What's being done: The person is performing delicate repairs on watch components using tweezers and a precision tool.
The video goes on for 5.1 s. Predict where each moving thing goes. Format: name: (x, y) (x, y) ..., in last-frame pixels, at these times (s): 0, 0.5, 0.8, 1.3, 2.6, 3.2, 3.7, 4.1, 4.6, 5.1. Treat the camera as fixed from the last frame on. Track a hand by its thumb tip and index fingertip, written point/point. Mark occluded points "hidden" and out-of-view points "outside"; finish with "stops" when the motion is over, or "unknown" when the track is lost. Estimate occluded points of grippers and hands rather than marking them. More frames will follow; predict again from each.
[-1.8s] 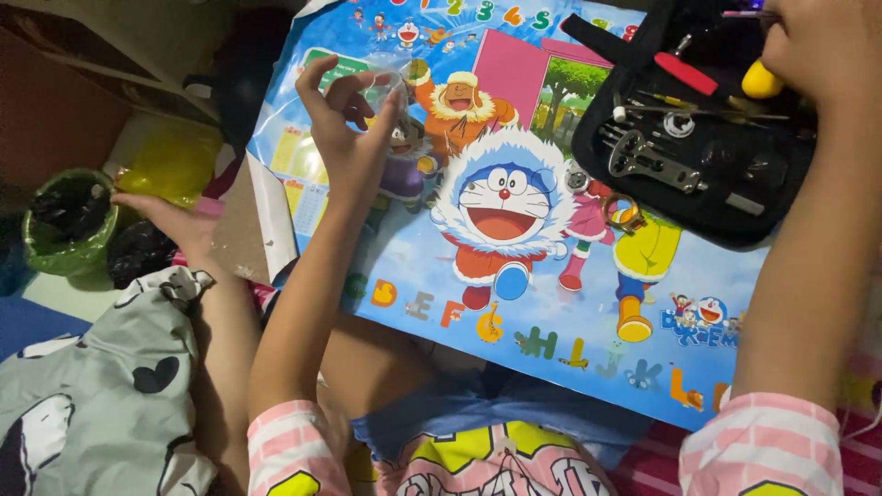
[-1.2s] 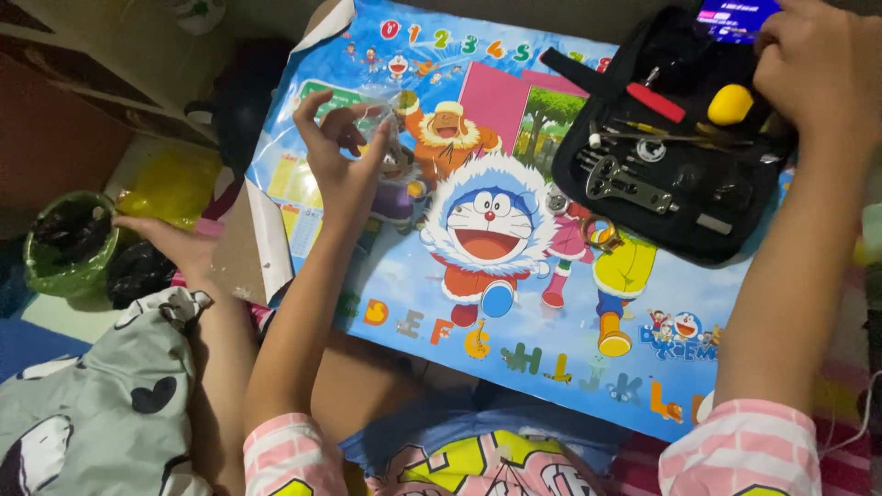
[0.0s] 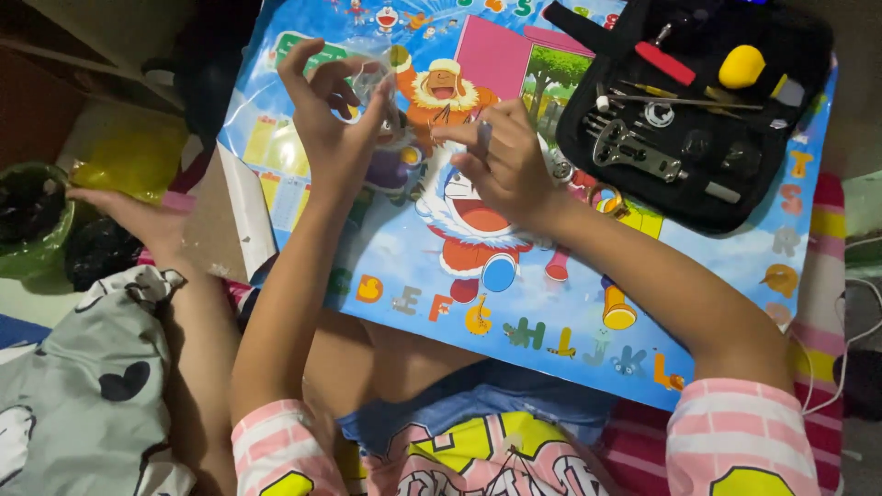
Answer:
metal tweezers: (484, 138) (488, 142) (502, 125) (491, 125) (489, 150) (492, 135) (491, 133) (489, 133) (641, 26) outside
small clear bag of metal pins: (369, 85) (370, 87) (369, 90) (376, 86) (381, 90) (384, 92) (385, 94) (389, 90) (401, 101) (386, 80)
left hand: (389, 87)/(325, 50) (391, 94)/(331, 52) (391, 94)/(331, 53) (395, 95)/(336, 52) (395, 96)/(338, 50) (401, 98)/(344, 54) (406, 98)/(348, 54) (406, 106)/(354, 53) (428, 136)/(409, 89) (425, 143)/(419, 114)
right hand: (449, 159)/(436, 136) (448, 150)/(442, 110) (472, 113)/(468, 131) (457, 125)/(454, 104) (455, 146)/(452, 140) (452, 136)/(451, 104) (449, 135)/(450, 106) (445, 137)/(447, 107) (637, 8)/outside outside

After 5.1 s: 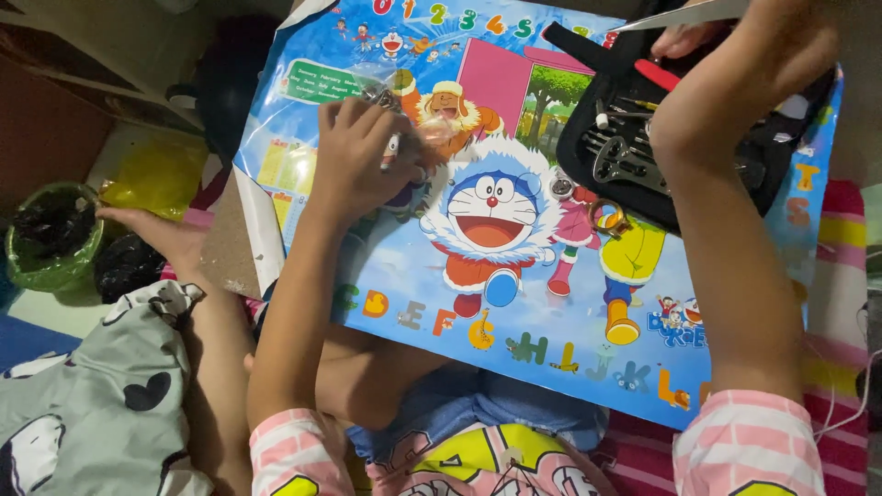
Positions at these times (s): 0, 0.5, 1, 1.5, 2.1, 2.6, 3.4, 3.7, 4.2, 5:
metal tweezers: (689, 14) (694, 17) (717, 13) (720, 14) (574, 52) (422, 125) (387, 103) (403, 88) stops
small clear plastic container: hidden (377, 148) (373, 140) (378, 137) (364, 142) (363, 132) (357, 128) (356, 119) (367, 123) (366, 117)
left hand: (416, 160)/(408, 133) (402, 148)/(395, 123) (396, 138)/(381, 105) (395, 138)/(374, 100) (389, 145)/(359, 117) (380, 127)/(349, 100) (381, 124)/(340, 87) (379, 133)/(341, 78) (383, 133)/(384, 123) (379, 130)/(378, 118)
right hand: outside outside outside outside (536, 48)/(534, 85) (423, 152)/(436, 137) (403, 118)/(422, 126) (401, 111)/(417, 103) (410, 107)/(421, 101) (411, 104)/(415, 94)

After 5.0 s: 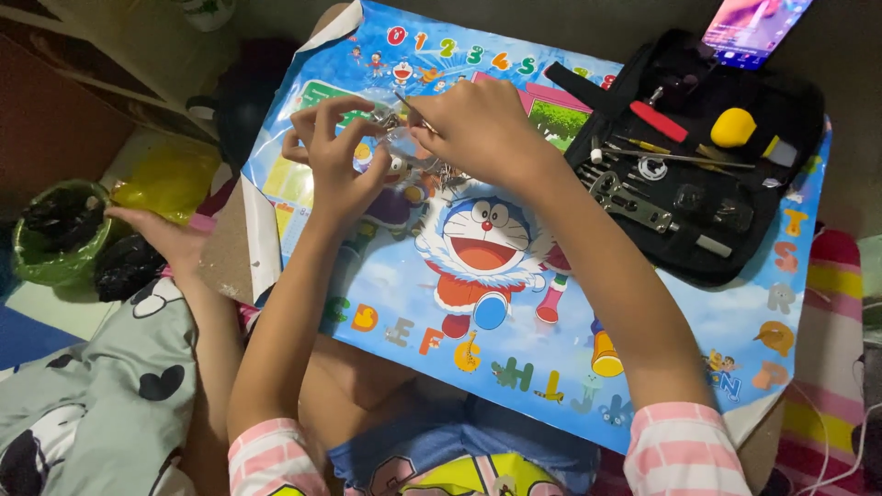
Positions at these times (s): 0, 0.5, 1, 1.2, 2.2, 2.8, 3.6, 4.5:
metal tweezers: (416, 113) (419, 117) (435, 114) (434, 113) (440, 140) (429, 145) (399, 165) (393, 207)
small clear plastic container: (375, 138) (375, 133) (383, 127) (361, 130) (379, 170) (348, 145) (295, 126) (305, 122)
left hand: (387, 151)/(387, 139) (386, 136)/(380, 139) (390, 135)/(383, 136) (363, 132)/(363, 103) (428, 184)/(419, 153) (366, 134)/(355, 108) (325, 116)/(299, 122) (338, 126)/(315, 103)
right hand: (419, 129)/(424, 121) (418, 126)/(423, 120) (421, 122)/(429, 115) (424, 122)/(435, 118) (415, 148)/(422, 159) (424, 168)/(451, 167) (373, 176)/(390, 187) (374, 194)/(365, 189)

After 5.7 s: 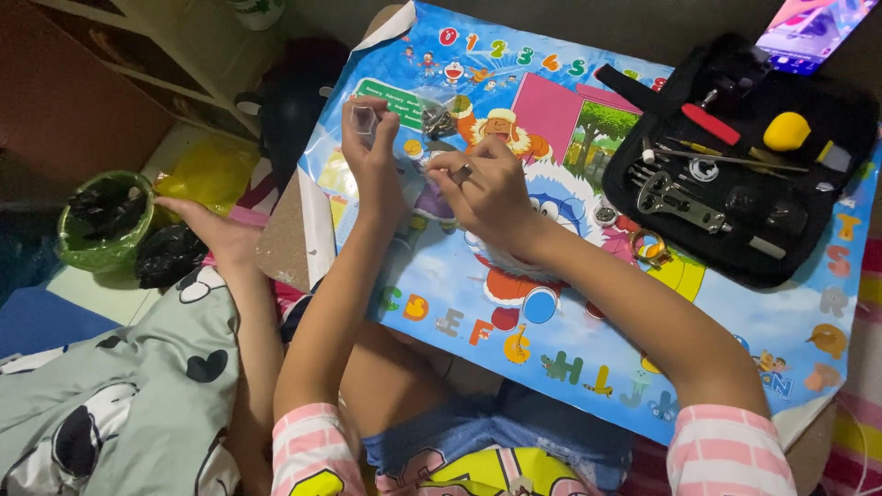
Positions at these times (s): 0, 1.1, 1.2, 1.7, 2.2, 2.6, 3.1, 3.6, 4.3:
metal tweezers: (460, 174) (442, 212) (441, 212) (442, 215) (428, 217) (469, 161) (524, 109) (517, 122) hidden
small clear plastic container: (364, 121) (370, 120) (371, 121) (374, 124) (379, 120) (379, 119) (406, 128) (442, 157) (448, 160)
left hand: (395, 110)/(384, 107) (394, 118)/(389, 107) (395, 115)/(390, 107) (398, 117)/(395, 107) (405, 117)/(397, 106) (404, 118)/(401, 107) (436, 129)/(424, 117) (470, 154)/(459, 138) (473, 151)/(465, 146)
right hand: (428, 170)/(432, 173) (409, 219)/(409, 203) (410, 219)/(415, 209) (411, 215)/(402, 187) (411, 215)/(390, 172) (440, 164)/(426, 108) (497, 102)/(501, 26) (489, 113)/(489, 47) (794, 42)/(795, 31)

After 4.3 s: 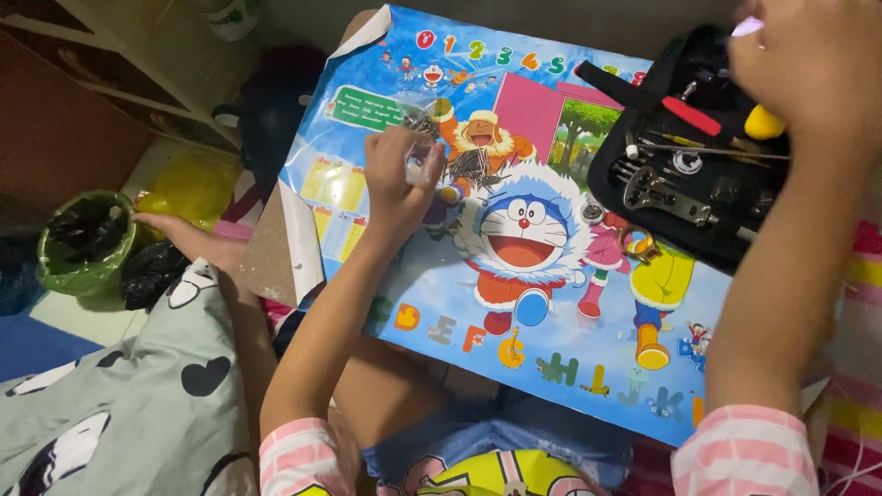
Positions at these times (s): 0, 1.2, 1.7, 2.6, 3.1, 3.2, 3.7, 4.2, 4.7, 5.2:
metal tweezers: hidden hidden (476, 175) (495, 168) (483, 185) (486, 183) (511, 193) (542, 163) (508, 201) (571, 211)
small clear plastic container: (419, 161) (395, 158) (359, 136) (385, 139) (380, 141) (378, 143) (377, 141) (379, 146) (381, 149) (386, 149)
left hand: (444, 152)/(434, 147) (411, 140)/(411, 142) (384, 127)/(382, 129) (410, 127)/(404, 137) (411, 132)/(405, 140) (409, 133)/(404, 141) (404, 141)/(401, 137) (408, 148)/(401, 143) (411, 150)/(404, 145) (414, 152)/(405, 147)

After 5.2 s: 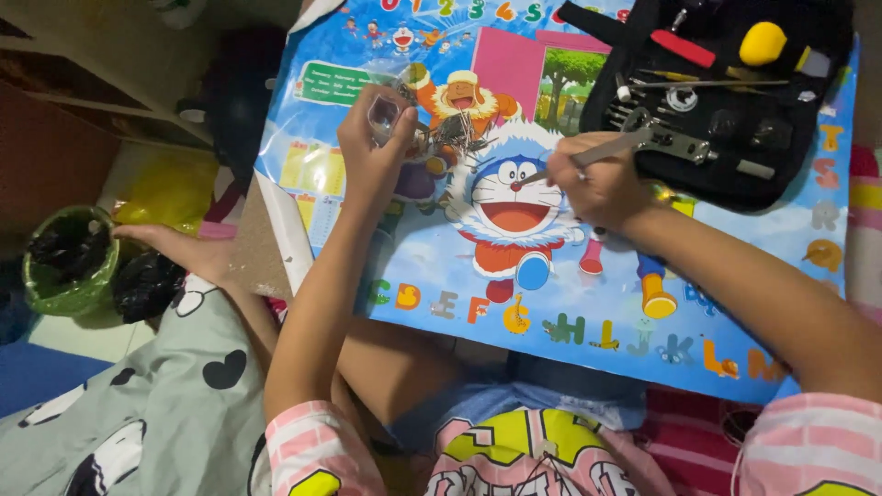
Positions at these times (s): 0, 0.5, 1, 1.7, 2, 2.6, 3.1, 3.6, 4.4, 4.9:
metal tweezers: (586, 156) (682, 181) (532, 122) (636, 203) (613, 214) (653, 246) (735, 238) (509, 75) (553, 221) (525, 150)
small clear plastic container: (386, 114) (390, 119) (386, 116) (394, 116) (395, 119) (401, 122) (402, 124) (390, 115) (391, 118) (380, 112)
left hand: (416, 114)/(406, 110) (423, 118)/(409, 111) (420, 112)/(410, 111) (426, 117)/(414, 114) (427, 117)/(415, 114) (432, 125)/(418, 117) (435, 127)/(422, 120) (421, 117)/(416, 114) (424, 109)/(421, 120) (418, 108)/(412, 112)
right hand: (552, 157)/(559, 186) (647, 176)/(638, 210) (516, 122)/(527, 159) (598, 201)/(590, 200) (571, 217)/(570, 213) (628, 256)/(634, 242) (677, 238)/(671, 229) (488, 72)/(449, 104) (528, 207)/(517, 246) (502, 148)/(511, 178)

